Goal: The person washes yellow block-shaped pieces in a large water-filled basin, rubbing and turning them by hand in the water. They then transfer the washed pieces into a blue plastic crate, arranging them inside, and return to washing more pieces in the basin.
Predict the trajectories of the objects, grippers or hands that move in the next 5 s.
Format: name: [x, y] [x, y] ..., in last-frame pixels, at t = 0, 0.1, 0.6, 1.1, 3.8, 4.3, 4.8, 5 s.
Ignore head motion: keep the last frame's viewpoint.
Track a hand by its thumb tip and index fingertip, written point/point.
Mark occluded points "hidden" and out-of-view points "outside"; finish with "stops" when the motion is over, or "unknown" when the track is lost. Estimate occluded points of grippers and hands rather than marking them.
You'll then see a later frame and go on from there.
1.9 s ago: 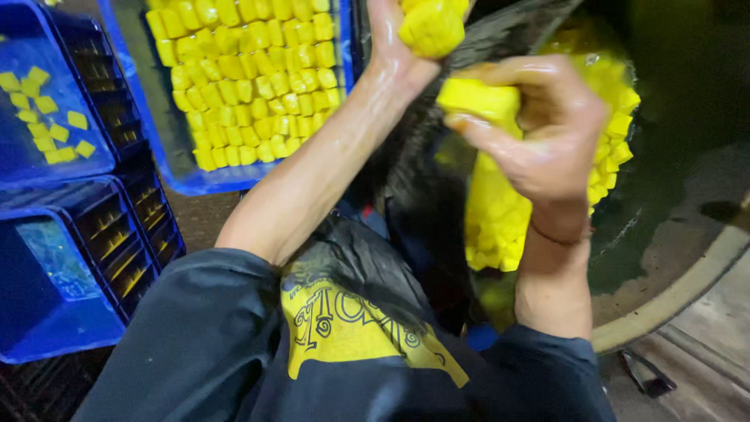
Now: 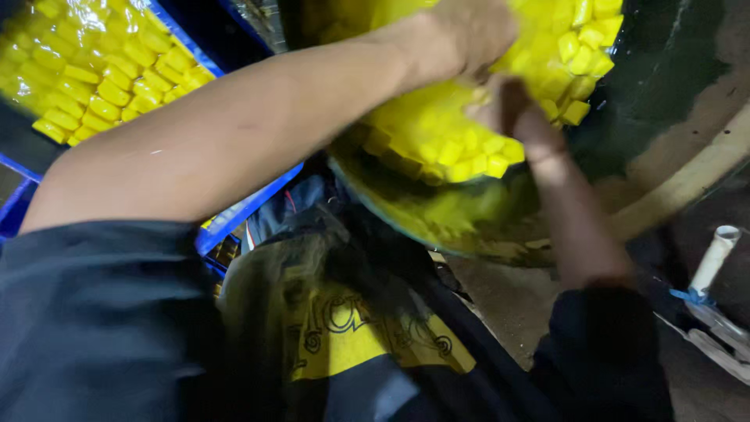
yellow tofu block: hidden hidden [445, 99] [489, 3] hidden hidden hidden hidden
left hand: [476, 81]/[487, 63] [435, 101]/[442, 90] [391, 115]/[398, 106] [455, 69]/[463, 44] [238, 66]/[210, 42] [210, 56]/[171, 39] [480, 79]/[490, 56] [410, 109]/[416, 95]
right hand: [466, 105]/[469, 87] [438, 127]/[441, 112] [456, 97]/[442, 88] outside [150, 27]/outside [204, 75]/[191, 40] [482, 102]/[487, 74] [451, 126]/[457, 107]

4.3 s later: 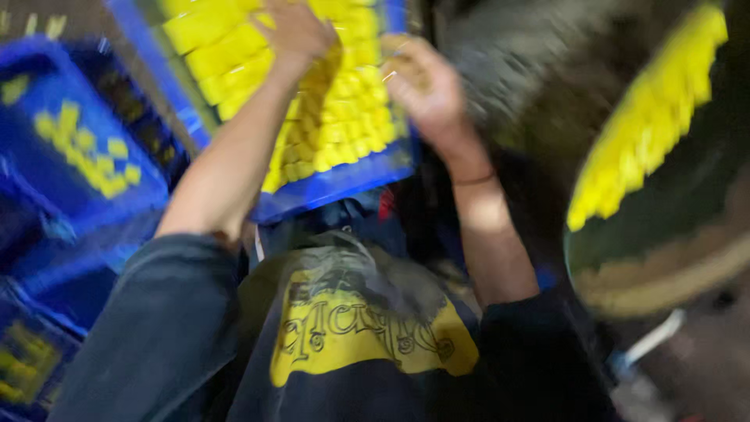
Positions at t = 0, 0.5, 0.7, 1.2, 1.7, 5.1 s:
yellow tofu block: hidden hidden hidden [599, 109] [603, 39] hidden
left hand: [326, 30]/outside [550, 155]/[559, 140] [468, 152]/[475, 142] [503, 136]/[504, 133] [546, 102]/[552, 93] [549, 121]/[554, 109]
right hand: [390, 67]/[388, 31] [553, 176]/[566, 157] [487, 177]/[496, 163] [584, 100]/[588, 90] [608, 40]/[612, 25] [702, 181]/[707, 158]

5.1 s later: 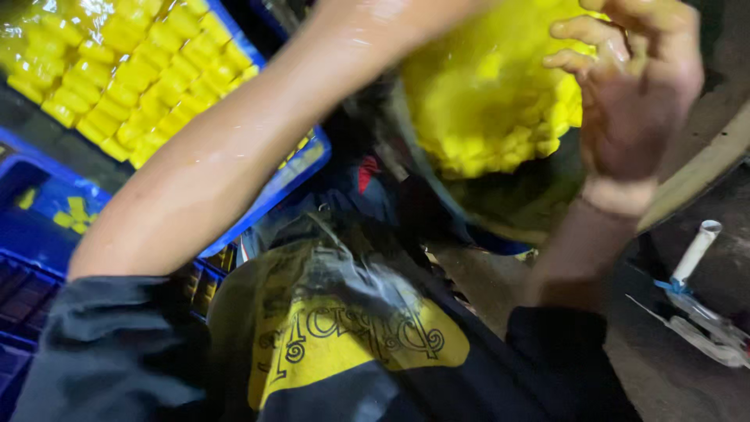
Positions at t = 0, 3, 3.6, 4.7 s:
left hand: [464, 39]/[469, 21] outside [215, 15]/outside [491, 45]/[492, 33]
right hand: [594, 41]/[596, 6] [263, 78]/outside outside [500, 82]/[515, 65]

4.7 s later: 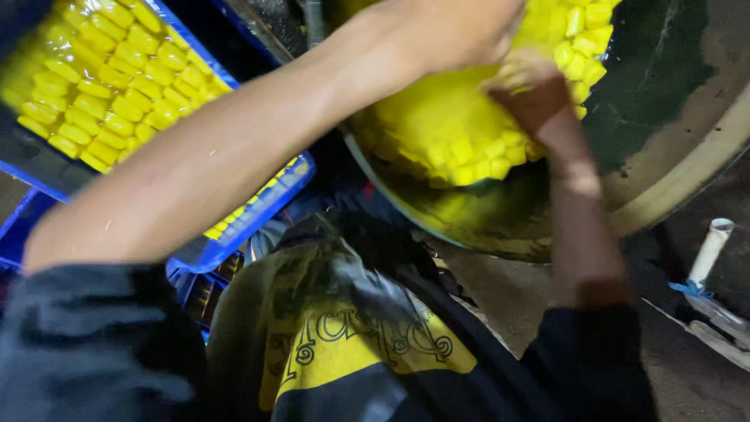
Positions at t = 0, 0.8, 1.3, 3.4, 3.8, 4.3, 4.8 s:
handful of yellow tofu blocks: hidden [476, 53] hidden [165, 84] hidden hidden hidden
left hand: [472, 47]/[473, 35] [405, 67]/[398, 48] unknown
right hand: [483, 85]/[496, 66] [469, 31]/[467, 38] unknown

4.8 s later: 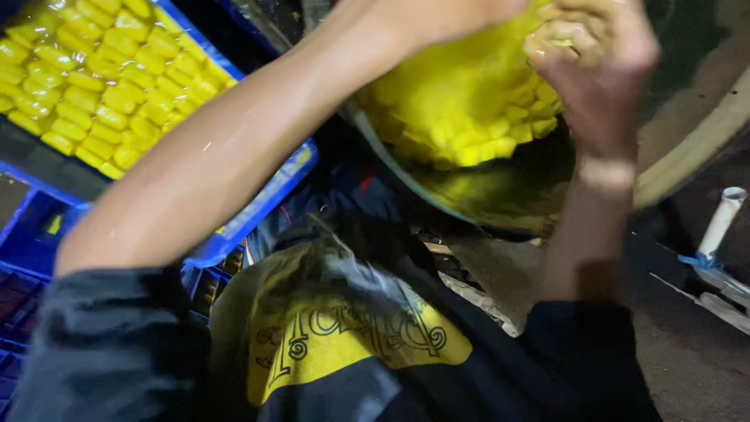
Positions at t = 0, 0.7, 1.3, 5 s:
left hand: [460, 49]/[471, 29] [415, 52]/[423, 39] [406, 78]/[408, 75] unknown
right hand: [535, 48]/[550, 22] [463, 121]/[464, 112] outside [231, 76]/outside

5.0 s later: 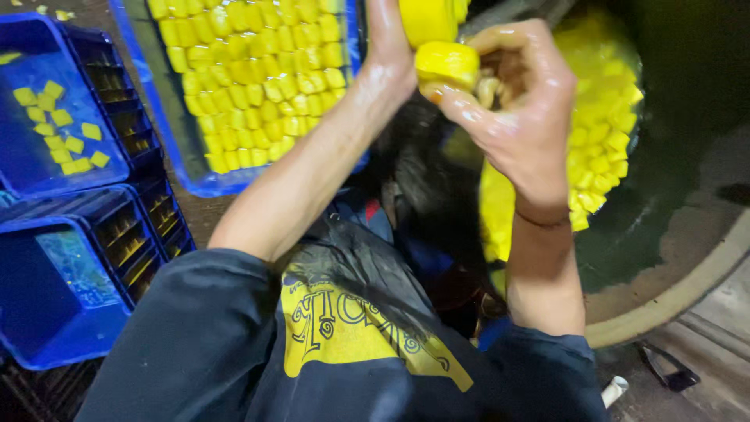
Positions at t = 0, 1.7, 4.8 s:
right hand: [439, 91]/[485, 27] [553, 194]/[570, 187] [444, 160]/[461, 109]

